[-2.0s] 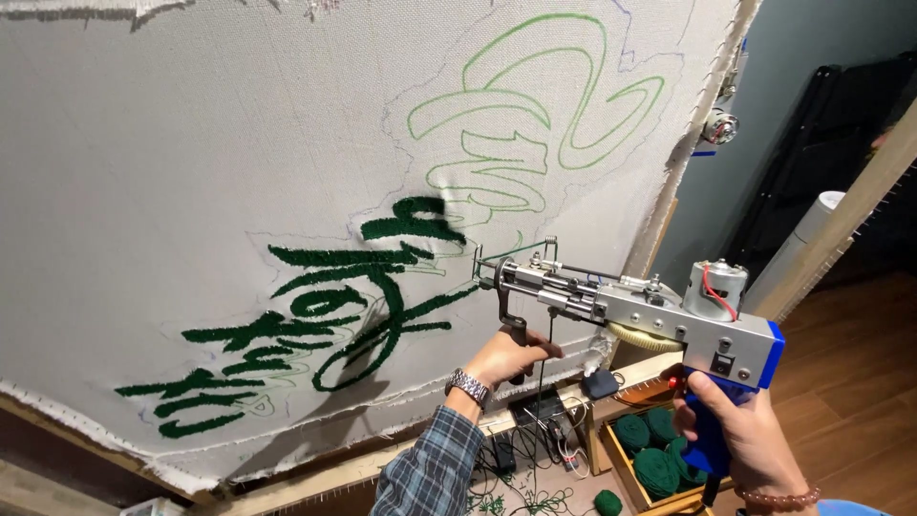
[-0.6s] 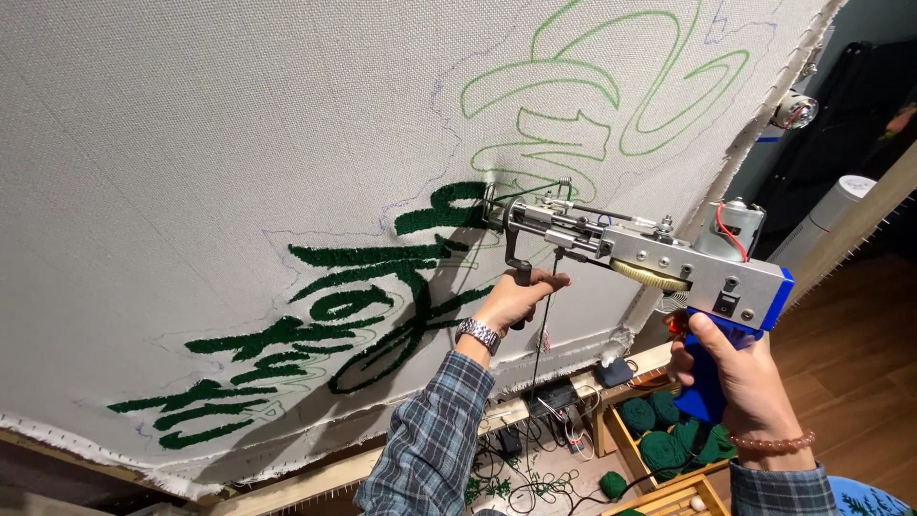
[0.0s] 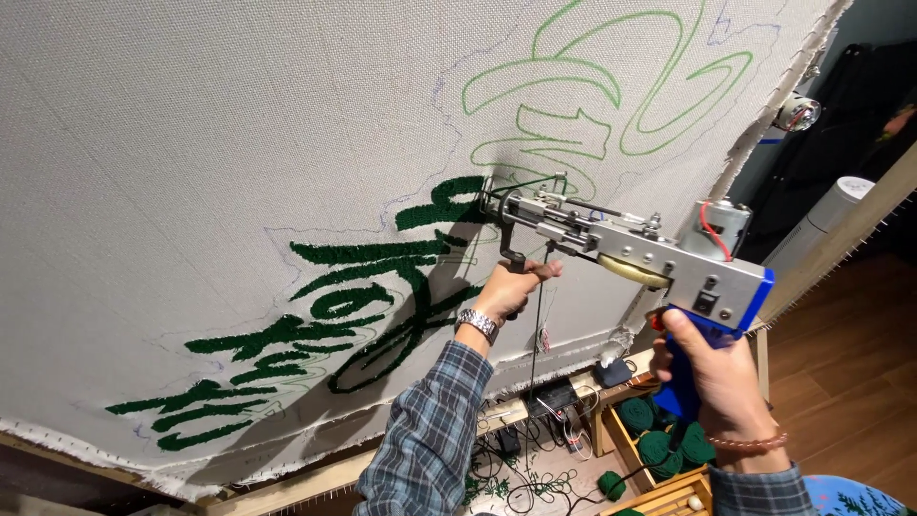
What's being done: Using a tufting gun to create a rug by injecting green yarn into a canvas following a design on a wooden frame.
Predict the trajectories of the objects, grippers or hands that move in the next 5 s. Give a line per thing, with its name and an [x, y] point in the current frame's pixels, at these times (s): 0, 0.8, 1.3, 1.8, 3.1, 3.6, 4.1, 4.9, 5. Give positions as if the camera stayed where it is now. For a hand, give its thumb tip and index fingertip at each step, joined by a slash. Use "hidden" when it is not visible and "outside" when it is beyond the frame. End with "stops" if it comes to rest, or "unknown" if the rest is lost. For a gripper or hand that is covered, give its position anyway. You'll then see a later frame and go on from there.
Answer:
silver and blue tufting gun: [653, 264] [587, 273] [588, 270] [593, 274] [594, 257] [650, 281] [700, 311] [654, 297] [649, 291]
green yarn strand: [537, 324] [521, 310] [518, 306] [527, 308] hidden [552, 319] [569, 345] [548, 339] [546, 337]
left hand: [554, 266]/[559, 275] [528, 253]/[520, 252] [527, 249]/[521, 253] [530, 251]/[517, 255] [527, 240]/[523, 241] [552, 270]/[558, 258] [581, 303]/[585, 304] [564, 290]/[569, 291] [562, 286]/[567, 288]
right hand: [666, 315]/[670, 313] [576, 325]/[588, 320] [577, 316]/[583, 324] [602, 314]/[608, 327] [582, 310]/[588, 311] [646, 338]/[658, 356] [697, 376]/[703, 380] [654, 351]/[667, 358] [648, 346]/[658, 350]

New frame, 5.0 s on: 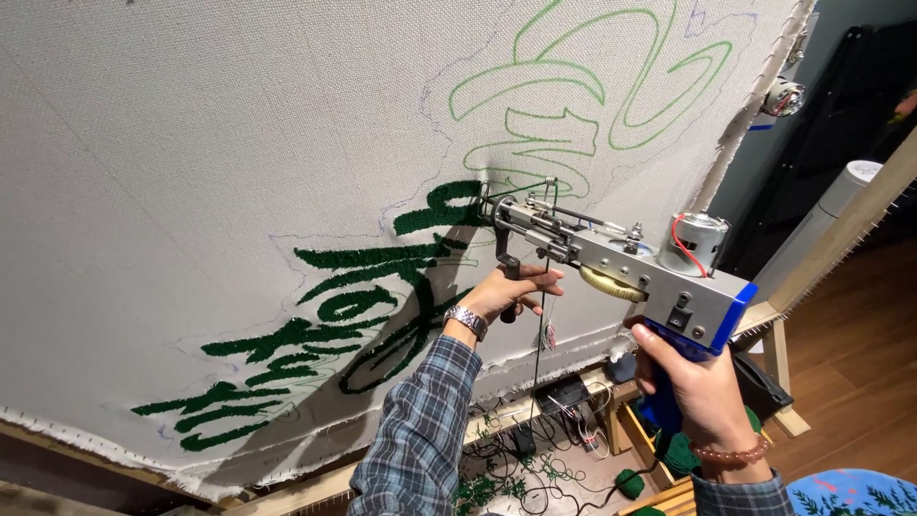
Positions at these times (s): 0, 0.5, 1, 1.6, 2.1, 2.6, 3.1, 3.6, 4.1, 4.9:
silver and blue tufting gun: [636, 277] [578, 256] [579, 254] [602, 252] [679, 283] [674, 293] [661, 289] [610, 266] [584, 254] [597, 249]
green yarn strand: [540, 327] [519, 307] [529, 293] [535, 297] [554, 325] [560, 336] [550, 337] [531, 321] [519, 302] [530, 299]
left hand: [553, 276]/[560, 279] [528, 243]/[522, 245] [519, 237]/[519, 239] [538, 244]/[537, 237] [578, 269]/[583, 275] [576, 283]/[582, 281] [567, 284]/[574, 280] [544, 253]/[548, 256] [527, 237]/[530, 240] [530, 230]/[532, 235]
right hand: [635, 329]/[645, 333] [571, 306]/[579, 297] [568, 304]/[576, 307] [595, 307]/[602, 323] [677, 341]/[691, 356] [678, 353]/[690, 360] [661, 344]/[676, 353] [608, 322]/[621, 328] [577, 305]/[586, 307] [587, 295]/[598, 319]

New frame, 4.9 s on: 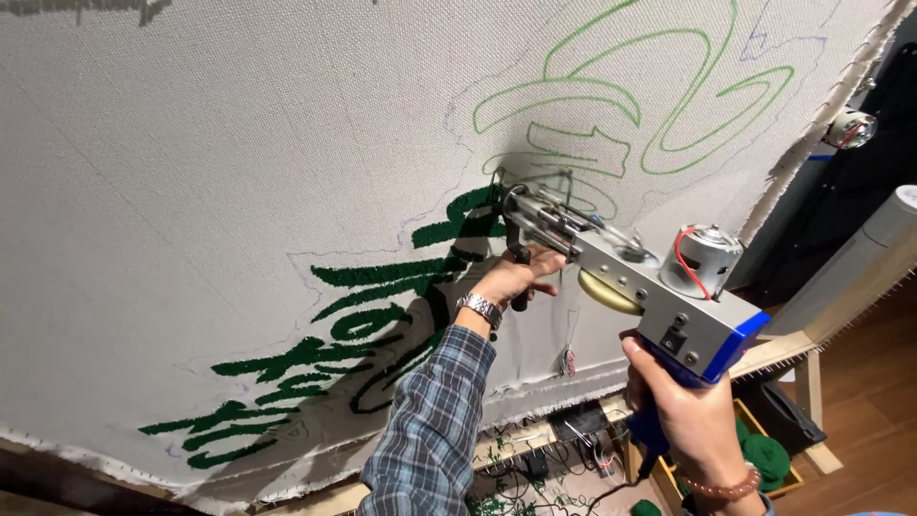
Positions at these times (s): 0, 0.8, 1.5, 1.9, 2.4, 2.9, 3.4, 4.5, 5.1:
silver and blue tufting gun: [638, 288] [755, 349] [692, 320] [640, 299] [625, 282] [634, 284] [688, 307] [673, 333] [205, 348]
green yarn strand: [557, 333] [612, 375] [577, 366] [558, 348] [548, 323] [559, 334] [578, 351] [544, 392] [465, 445]
left hand: [561, 260]/[562, 262] [626, 321]/[631, 313] [593, 307]/[596, 305] [571, 281]/[575, 286] [560, 263]/[558, 264] [563, 254]/[563, 258] [593, 286]/[597, 292] [533, 322]/[534, 340] [191, 402]/[198, 407]
right hand: [628, 344]/[641, 374] [755, 419]/[763, 421] [693, 385]/[707, 392] [641, 362]/[647, 369] [619, 340]/[631, 353] [625, 335]/[638, 363] [689, 375]/[703, 383] [555, 435]/[548, 406] outside

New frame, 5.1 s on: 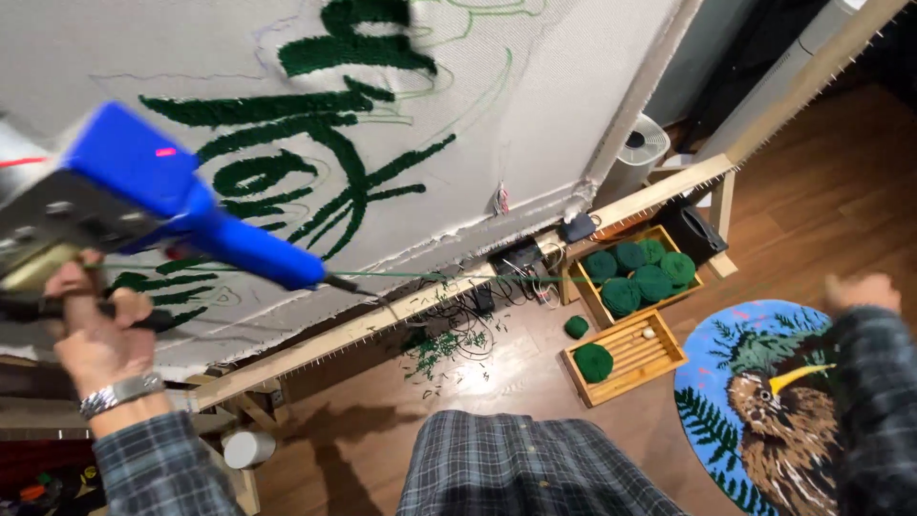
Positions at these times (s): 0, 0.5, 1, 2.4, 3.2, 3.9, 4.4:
silver and blue tufting gun: [72, 201] [214, 226] [284, 223] [589, 199] [641, 143] [629, 115] [593, 97]
green yarn strand: [415, 277] [586, 163] [727, 112] [476, 262] [497, 189] [497, 174] [491, 162]
left hand: [78, 264]/[93, 270] [174, 269]/[181, 271] [222, 263]/[226, 279] [462, 231]/[463, 217] [512, 138]/[511, 125] [515, 113]/[514, 112] [499, 85]/[497, 95]

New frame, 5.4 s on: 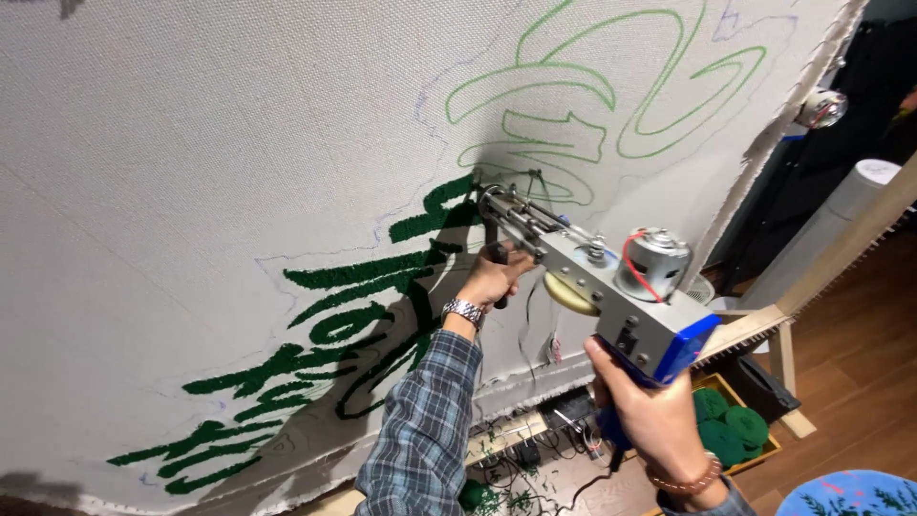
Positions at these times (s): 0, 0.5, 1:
silver and blue tufting gun: [599, 287] [609, 276] [699, 321]
green yarn strand: [529, 318] [551, 314] [565, 357]
left hand: [536, 258]/[529, 258] [540, 250]/[520, 236] [588, 291]/[593, 293]
right hand: [592, 348]/[602, 332] [602, 340]/[613, 368] [696, 389]/[713, 403]

